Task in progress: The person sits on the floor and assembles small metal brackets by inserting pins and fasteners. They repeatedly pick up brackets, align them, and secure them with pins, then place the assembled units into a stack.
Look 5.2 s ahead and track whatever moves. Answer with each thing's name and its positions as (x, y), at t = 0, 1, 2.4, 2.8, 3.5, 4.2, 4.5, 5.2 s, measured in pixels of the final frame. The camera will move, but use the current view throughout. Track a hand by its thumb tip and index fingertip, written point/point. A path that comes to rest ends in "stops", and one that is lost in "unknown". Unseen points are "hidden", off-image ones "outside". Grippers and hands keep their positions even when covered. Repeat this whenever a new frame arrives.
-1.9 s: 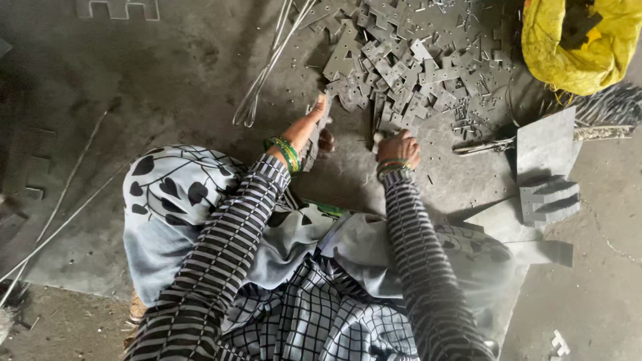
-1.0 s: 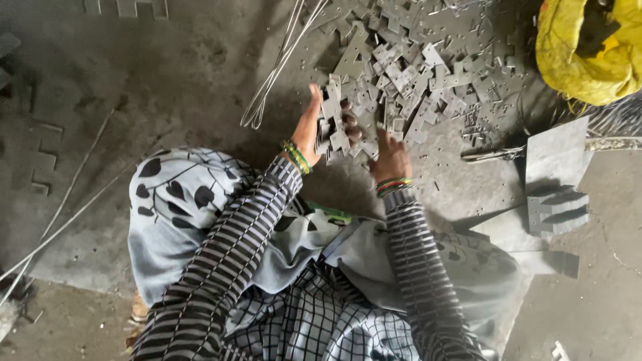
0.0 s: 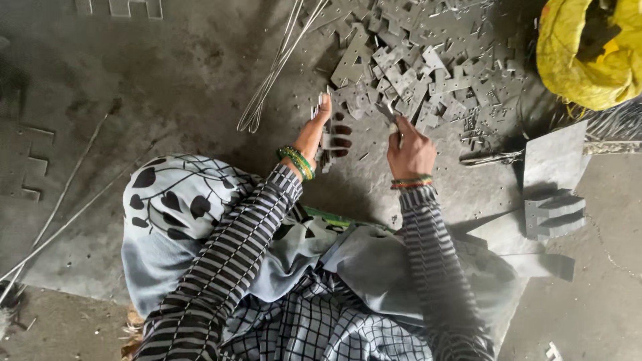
stack of notched metal hinge plates: (325, 132) (323, 125) (343, 138) (335, 133) (338, 129) (343, 136) (340, 131) (343, 128)
notched metal hinge plate: hidden hidden (389, 130) (382, 136) (344, 127) hidden hidden hidden
notched metal hinge plate: hidden hidden hidden hidden (382, 139) (347, 135) hidden hidden
left hand: (322, 101)/(346, 122) (312, 102)/(340, 108) (344, 121)/(361, 136) (336, 110)/(354, 113) (333, 111)/(358, 117) (331, 114)/(362, 121) (339, 113)/(354, 118) (351, 115)/(359, 116)
right hand: (395, 135)/(396, 122) (372, 147)/(388, 123) (375, 155)/(386, 122) (396, 136)/(399, 126) (388, 155)/(389, 133) (398, 126)/(417, 109) (401, 141)/(410, 135) (420, 140)/(425, 136)

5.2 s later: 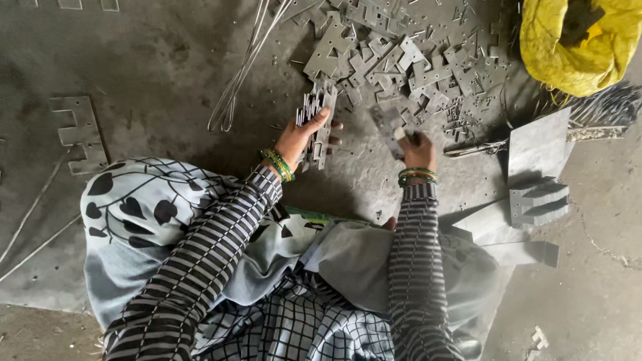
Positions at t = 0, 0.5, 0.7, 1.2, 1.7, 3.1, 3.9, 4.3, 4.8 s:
stack of notched metal hinge plates: (317, 124) (327, 151) (326, 140) (321, 134) (315, 128) (326, 134) (344, 157) (330, 143) (334, 120)
notched metal hinge plate: (389, 126) (333, 150) (333, 138) (327, 134) hidden hidden hidden hidden hidden
left hand: (324, 110)/(334, 111) (329, 137)/(337, 141) (328, 132)/(337, 129) (310, 117)/(342, 120) (322, 114)/(323, 111) (313, 118)/(339, 112) (341, 140)/(360, 150) (324, 120)/(335, 118) (323, 111)/(340, 117)
right hand: (399, 135)/(405, 130) (415, 104)/(434, 72) (393, 129)/(411, 98) (387, 137)/(404, 119) (340, 161)/(348, 140) (379, 169)/(374, 142) (397, 161)/(411, 155) (411, 96)/(407, 79) (456, 93)/(462, 86)

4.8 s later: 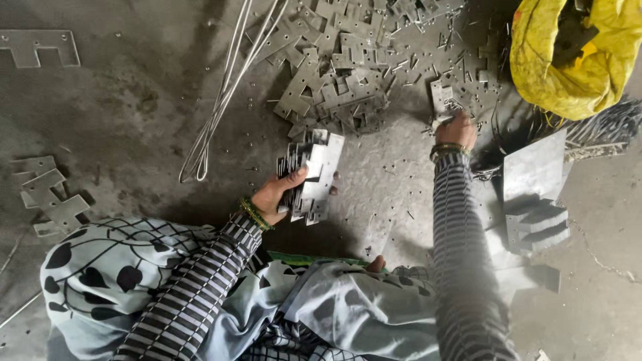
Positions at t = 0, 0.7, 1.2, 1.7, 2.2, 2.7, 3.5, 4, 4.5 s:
stack of notched metal hinge plates: (312, 176) (302, 167) (287, 158) (286, 153) (274, 163) (271, 171) (270, 162) (282, 159) (271, 163)
notched metal hinge plate: (443, 103) (401, 129) (295, 156) hidden hidden hidden hidden hidden hidden
notched metal hinge plate: hidden hidden hidden hidden (363, 143) (360, 159) (352, 167) (293, 163) hidden
left hand: (299, 170)/(320, 170) (304, 164)/(311, 156) (270, 159)/(304, 147) (273, 155)/(278, 135) (224, 149)/(284, 135) (254, 165)/(287, 147) (241, 156)/(282, 137) (243, 146)/(282, 135) (226, 149)/(276, 134)
right hand: (448, 127)/(454, 119) (413, 136)/(421, 131) (391, 128)/(383, 94) (343, 147)/(342, 130) (362, 187)/(358, 167) (374, 174)/(383, 149) (361, 174)/(366, 163) (367, 136)/(359, 106) (305, 230)/(307, 218)

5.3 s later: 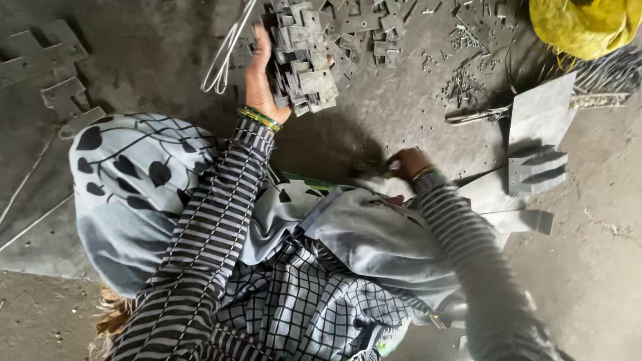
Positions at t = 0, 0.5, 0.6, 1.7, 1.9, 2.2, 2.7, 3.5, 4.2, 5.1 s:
stack of notched metal hinge plates: (300, 58) (310, 57) (313, 55) (350, 137) (327, 141) (336, 136) (339, 131) (430, 148) (514, 210) (504, 199)
notched metal hinge plate: (371, 168) (353, 177) (350, 179) hidden hidden hidden hidden hidden hidden hidden
left hand: (256, 37)/(305, 28) (264, 30)/(316, 28) (266, 30)/(317, 28) (349, 120)/(330, 101) (314, 136)/(302, 96) (305, 135)/(325, 104) (312, 139)/(328, 103) (400, 177)/(402, 126) (469, 199)/(502, 169) (287, 77)/(277, 66)
right hand: (389, 175)/(388, 168) (389, 170)/(382, 167) (381, 175)/(376, 170) (337, 158)/(362, 127) (334, 161)/(350, 123) (335, 163)/(369, 119) (325, 152)/(369, 121) (421, 179)/(446, 127) (487, 217)/(536, 219) (359, 74)/(371, 35)

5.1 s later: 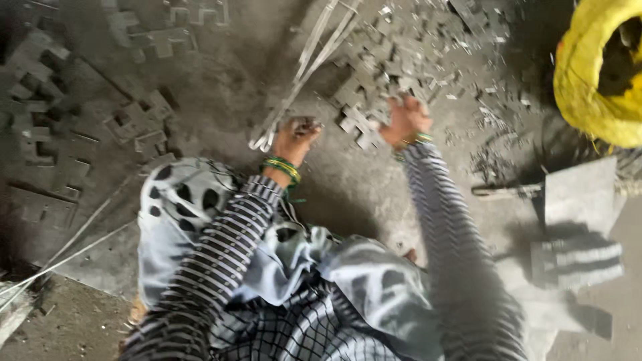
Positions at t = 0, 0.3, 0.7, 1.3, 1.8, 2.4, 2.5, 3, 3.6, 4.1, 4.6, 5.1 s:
thin stack of notched metal hinge plates: (304, 127) (307, 115) (306, 117) (304, 116) (296, 110) (317, 102) (318, 108) (313, 118) (299, 112) (316, 124) (319, 126) (323, 121)
left hand: (317, 131)/(310, 123) (319, 119)/(312, 112) (331, 112)/(309, 105) (311, 97)/(301, 104) (299, 98)/(301, 102) (313, 91)/(337, 101) (320, 94)/(339, 107) (306, 92)/(329, 110) (303, 91)/(320, 108) (319, 101)/(332, 118) (324, 102)/(335, 121) (325, 102)/(337, 121)
right hand: (379, 129)/(390, 99) (336, 102)/(349, 71) (358, 82)/(361, 62) (348, 101)/(352, 86) (354, 93)/(340, 74) (376, 154)/(362, 140) (385, 156)/(378, 144) (367, 154)/(379, 148) (511, 138)/(514, 133) (399, 140)/(419, 135) (394, 159)/(422, 147) (393, 151)/(418, 151)

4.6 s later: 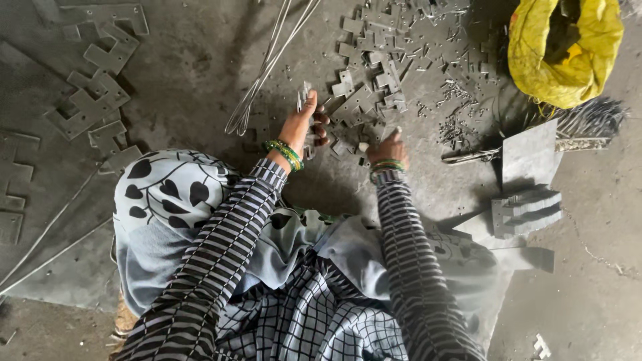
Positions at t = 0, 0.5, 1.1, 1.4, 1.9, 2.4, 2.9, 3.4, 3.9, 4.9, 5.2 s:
thin stack of notched metal hinge plates: (306, 118) (311, 112) (324, 116) (315, 101) (311, 111) (308, 110) (305, 109) (309, 112) (302, 94) (300, 118) (308, 121)
left hand: (312, 93)/(321, 112) (314, 93)/(323, 112) (317, 94)/(330, 99) (320, 93)/(328, 100) (311, 92)/(320, 112) (292, 87)/(324, 97) (294, 84)/(314, 91) (289, 82)/(311, 89) (303, 75)/(320, 86) (294, 94)/(316, 102) (305, 96)/(328, 107)
right hand: (373, 147)/(398, 134) (371, 138)/(394, 137) (362, 147)/(387, 123) (367, 159)/(378, 149) (368, 116)/(359, 107) (363, 123)/(370, 94) (361, 119)/(369, 98) (358, 135)/(364, 130) (370, 47)/(381, 21) (353, 147)/(360, 124) (376, 141)/(379, 124)

